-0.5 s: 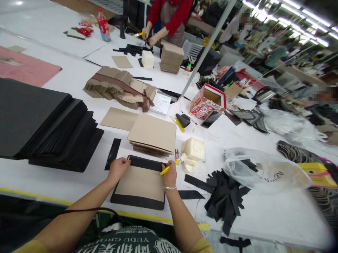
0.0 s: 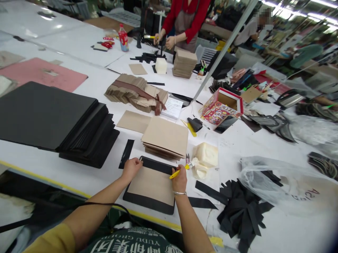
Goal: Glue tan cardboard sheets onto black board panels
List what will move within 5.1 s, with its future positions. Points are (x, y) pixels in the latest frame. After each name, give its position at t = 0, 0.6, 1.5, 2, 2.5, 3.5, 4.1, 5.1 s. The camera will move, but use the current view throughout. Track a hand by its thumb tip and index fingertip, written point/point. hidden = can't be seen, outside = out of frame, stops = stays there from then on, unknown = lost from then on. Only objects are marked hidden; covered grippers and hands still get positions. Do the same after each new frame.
yellow-handled glue brush: (179, 171) (174, 184) (174, 210) (179, 195) (192, 188) hidden (173, 223) (183, 146)
black board panel: (45, 112) (45, 112) (116, 163) (151, 189) stops
left hand: (141, 161)/(139, 166) (136, 174)/(135, 166) unknown
right hand: (174, 169)/(178, 165) (171, 182)/(172, 176) (161, 205)/(169, 197) (176, 191)/(177, 191) (185, 186)/(185, 178) unknown

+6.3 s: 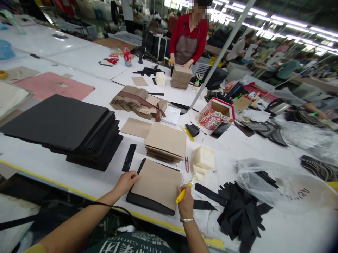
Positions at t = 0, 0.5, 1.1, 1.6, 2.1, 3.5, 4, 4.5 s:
yellow-handled glue brush: (183, 193) (181, 188) (180, 187) (179, 185) (176, 187) (191, 209) (188, 202) (181, 197)
black fabric strip: (202, 205) (202, 205) (202, 205) (202, 205) (202, 205) (210, 210) (181, 217) (159, 191)
left hand: (139, 177)/(136, 180) (138, 176)/(136, 179) (140, 176)/(136, 180) (138, 174)/(135, 173) (154, 189)/(156, 175) (153, 193)/(158, 187) (177, 200)/(176, 197) (146, 180)/(143, 177)
right hand: (179, 188)/(181, 189) (177, 184)/(179, 184) (179, 184)/(179, 183) (176, 184)/(179, 181) (171, 183)/(172, 178) (191, 211)/(187, 207) (178, 203)/(182, 195) (173, 199)/(177, 194)

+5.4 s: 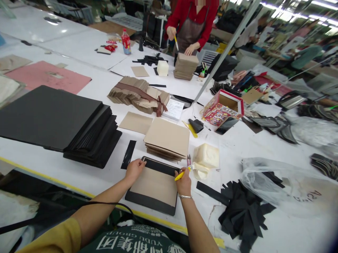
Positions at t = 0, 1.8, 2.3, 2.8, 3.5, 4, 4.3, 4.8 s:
yellow-handled glue brush: (182, 174) (178, 188) (176, 194) (173, 204) (182, 185) (215, 181) (214, 182) (221, 187)
black board panel: (45, 116) (12, 103) (66, 127) (106, 144) (154, 186) stops
left hand: (145, 163)/(143, 166) outside unknown
right hand: (176, 172)/(180, 170) (173, 185)/(176, 179) unknown

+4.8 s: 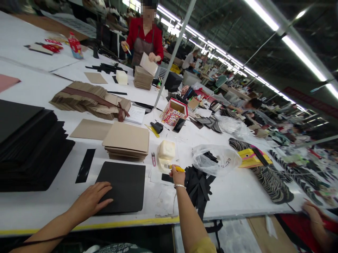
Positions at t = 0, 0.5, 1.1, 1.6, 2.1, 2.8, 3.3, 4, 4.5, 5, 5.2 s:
yellow-handled glue brush: (176, 169) (153, 150) (121, 124) (155, 125) (153, 147) (150, 163) (154, 186) (146, 180) stops
tan cardboard sheet: (127, 138) (127, 138) (127, 138) (127, 138) (127, 138) (121, 138) (122, 179) (120, 181) stops
left hand: (110, 199)/(112, 189) (128, 159)/(133, 149) (134, 159)/(136, 146) (133, 156)/(137, 147) (132, 148)/(134, 144) (109, 152)/(109, 149) (90, 182)/(93, 182) (94, 186)/(88, 195) (96, 184)/(88, 194) (99, 185)/(89, 195) (99, 184)/(89, 194)

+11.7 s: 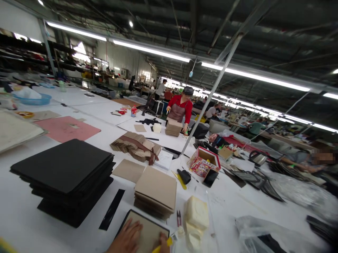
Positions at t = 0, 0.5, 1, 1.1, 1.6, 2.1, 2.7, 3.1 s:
yellow-handled glue brush: hidden (181, 252) (150, 179) (148, 177) (158, 164) (189, 177) (187, 249) (141, 218)
left hand: (135, 240)/(142, 230) (134, 238)/(141, 229) (155, 212)/(161, 197) (154, 212)/(160, 197) (154, 213)/(160, 197) (153, 215)/(161, 199) (149, 214)/(156, 206) outside

